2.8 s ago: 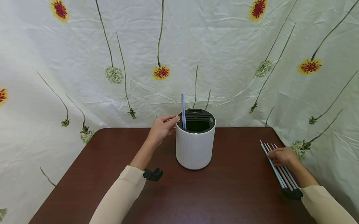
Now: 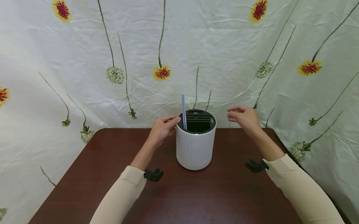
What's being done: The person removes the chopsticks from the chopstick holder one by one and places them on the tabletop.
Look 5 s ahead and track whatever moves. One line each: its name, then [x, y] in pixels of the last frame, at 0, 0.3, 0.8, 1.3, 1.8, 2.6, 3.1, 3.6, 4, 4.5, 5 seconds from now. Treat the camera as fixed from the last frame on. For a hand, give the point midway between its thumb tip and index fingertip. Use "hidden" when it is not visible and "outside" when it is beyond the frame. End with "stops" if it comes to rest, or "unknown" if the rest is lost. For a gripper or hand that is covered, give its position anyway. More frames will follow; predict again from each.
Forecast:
blue chopstick: [185, 114] [185, 114] [185, 114] [185, 114] [185, 114] [186, 115] [191, 108] [200, 97] [222, 87] [239, 103] [257, 126]
right hand: [220, 112] [210, 106] [187, 111] [179, 115] [177, 117] [178, 116] [184, 104] [195, 88] [214, 79] [234, 92] [248, 114]

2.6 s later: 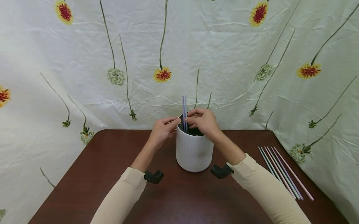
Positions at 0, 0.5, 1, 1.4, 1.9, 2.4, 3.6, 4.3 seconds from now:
blue chopstick: [186, 116] [191, 110] [201, 98] [222, 89] [240, 105] [257, 128] [269, 162] [268, 166]
right hand: [178, 117] [184, 105] [195, 89] [215, 81] [235, 94] [248, 116] [258, 149] [257, 155]

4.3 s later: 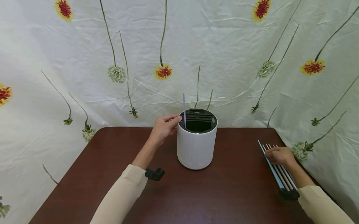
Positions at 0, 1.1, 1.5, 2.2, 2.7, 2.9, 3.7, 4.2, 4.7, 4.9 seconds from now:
purple chopstick: [185, 113] [185, 113] [185, 113] [185, 113] [185, 113] [185, 113] [185, 114] [186, 114] [193, 107] [200, 101]
right hand: [258, 153] [259, 155] [256, 149] [223, 119] [190, 114] [183, 115] [177, 116] [178, 115] [187, 102] [194, 96]

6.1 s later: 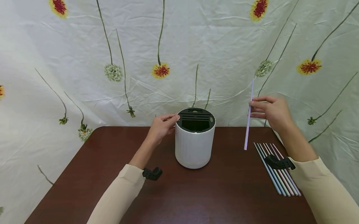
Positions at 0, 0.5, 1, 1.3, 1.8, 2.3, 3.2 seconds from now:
purple chopstick: [249, 114] [258, 137] [262, 155] [263, 161] [264, 165] [264, 166] [263, 167]
right hand: [243, 101] [247, 124] [250, 142] [253, 148] [252, 153] stops

